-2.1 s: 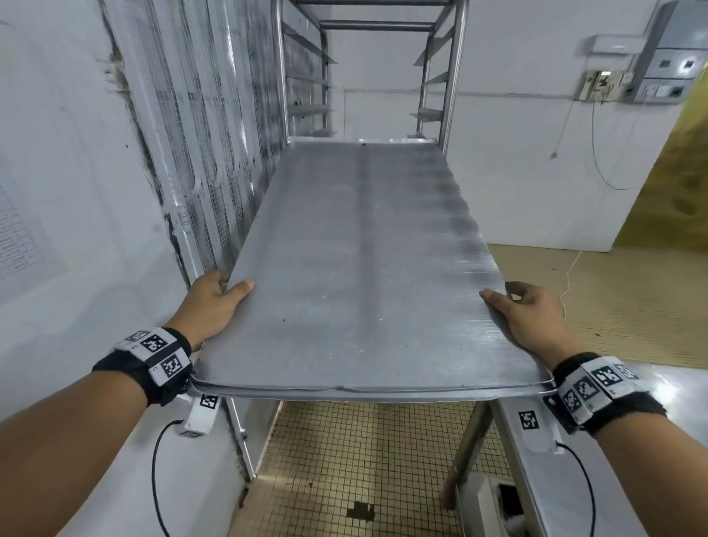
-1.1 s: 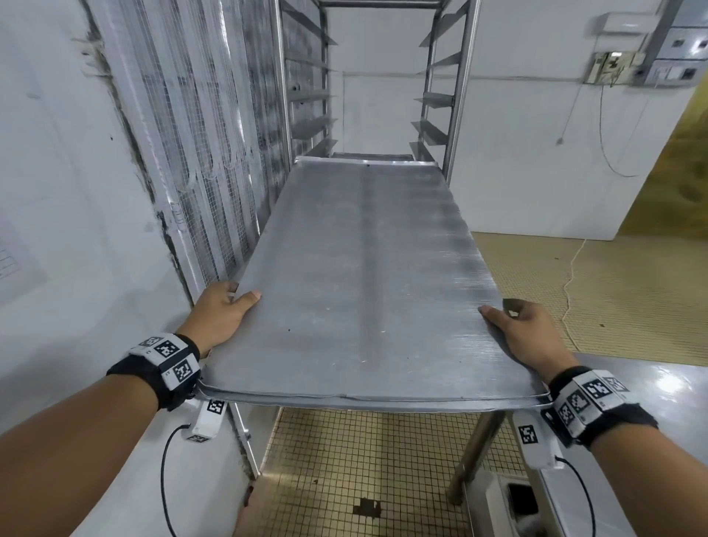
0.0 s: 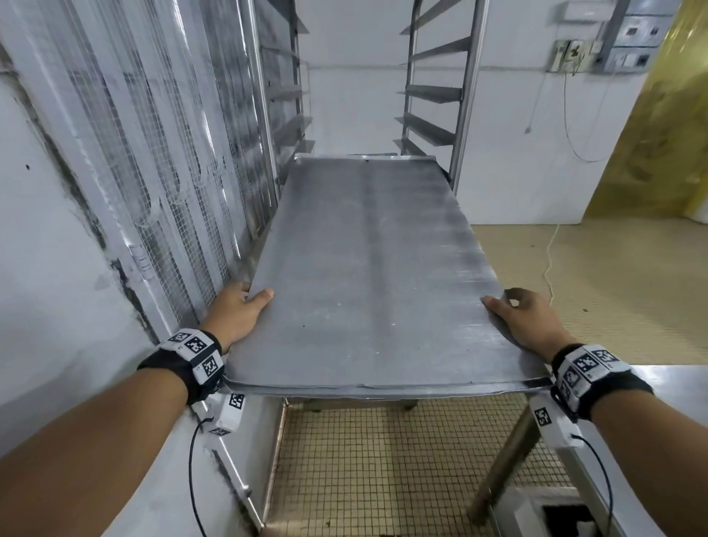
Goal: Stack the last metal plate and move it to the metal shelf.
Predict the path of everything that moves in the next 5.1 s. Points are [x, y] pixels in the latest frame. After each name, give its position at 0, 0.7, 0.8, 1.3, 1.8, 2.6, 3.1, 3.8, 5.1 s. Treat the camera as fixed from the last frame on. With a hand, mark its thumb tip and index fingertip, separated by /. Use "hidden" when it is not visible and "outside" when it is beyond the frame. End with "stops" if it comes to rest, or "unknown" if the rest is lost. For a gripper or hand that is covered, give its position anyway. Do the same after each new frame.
stack of flat metal trays: [374, 262] [376, 229] [377, 226] [373, 210] [372, 204] [371, 200] [371, 195] [369, 193] [367, 169]
left hand: [273, 288]/[269, 292] [291, 249]/[284, 257] [294, 242]/[285, 254] [294, 227]/[291, 230] [294, 221]/[292, 226] [298, 222]/[293, 230] [317, 241]/[297, 237] [349, 262]/[336, 241] [343, 208]/[334, 203]
right hand: [485, 294]/[497, 314] [471, 252]/[480, 256] [468, 247]/[477, 252] [456, 231]/[465, 236] [456, 221]/[463, 224] [387, 279]/[393, 257] [383, 275]/[392, 256] [386, 260]/[405, 249] [405, 207]/[409, 208]

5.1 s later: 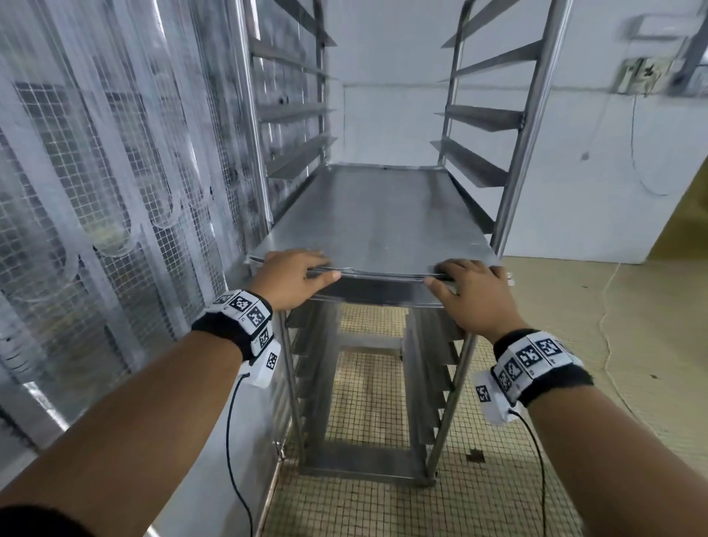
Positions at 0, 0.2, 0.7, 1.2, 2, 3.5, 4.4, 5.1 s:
stack of flat metal trays: [381, 216] [386, 208] [384, 199] [378, 187] [378, 182] [403, 197] stops
steel tray rack trolley: [379, 230] [379, 230] [379, 230] [379, 230] [379, 230] [381, 209] [379, 203] [396, 194]
left hand: [339, 272]/[331, 260] [345, 262]/[337, 250] [346, 247]/[339, 240] [348, 233]/[340, 228] [351, 223]/[344, 219] [260, 118]/[245, 117] [270, 121]/[255, 122] [305, 117]/[292, 118]
right hand: [428, 277]/[435, 273] [427, 267]/[435, 263] [422, 252]/[429, 247] [417, 237]/[422, 234] [417, 226]/[421, 225] [523, 138]/[530, 152] [503, 138]/[509, 155] [507, 132]/[512, 148]

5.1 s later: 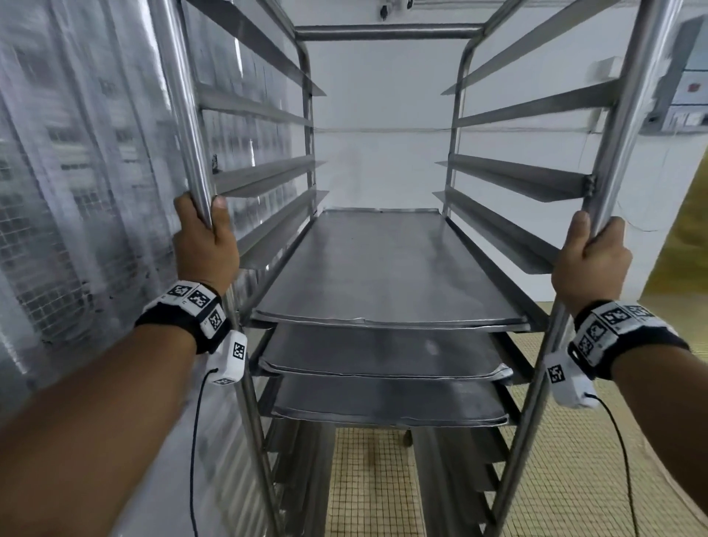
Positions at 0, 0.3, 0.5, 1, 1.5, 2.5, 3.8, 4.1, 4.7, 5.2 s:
steel tray rack trolley: [385, 286] [403, 266] [410, 253] [418, 229] [413, 212] [418, 194] [392, 180] [392, 179] [389, 176] [386, 175]
left hand: [215, 198]/[196, 199] [266, 189]/[246, 191] [286, 183]/[262, 183] [318, 175]/[303, 177] [334, 169]/[321, 170] [362, 162]/[349, 162] [349, 156]/[342, 158] stops
right hand: [588, 215]/[591, 238] [577, 202]/[580, 222] [565, 196]/[569, 213] [539, 184]/[543, 198] [512, 175]/[516, 187] [485, 166]/[489, 174] [446, 160]/[450, 166] [442, 160]/[445, 166] [435, 159]/[438, 164] [430, 158]/[434, 164]

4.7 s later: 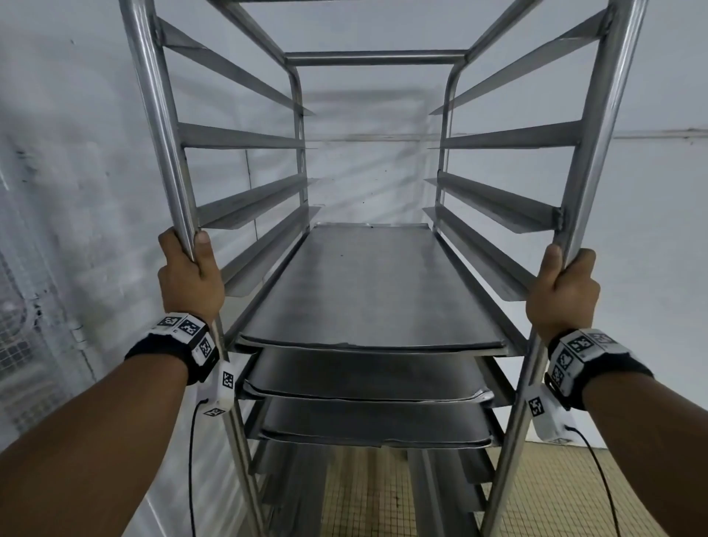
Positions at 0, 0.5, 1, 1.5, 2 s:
steel tray rack trolley: [373, 304] [362, 288] [358, 284] [353, 280] [349, 285]
left hand: [196, 234]/[184, 238] [209, 225]/[195, 226] [211, 222]/[198, 223] [211, 218]/[200, 220] [214, 219]/[202, 227]
right hand: [561, 248]/[567, 264] [535, 239]/[543, 255] [525, 237]/[533, 253] [512, 236]/[522, 251] [503, 237]/[519, 253]

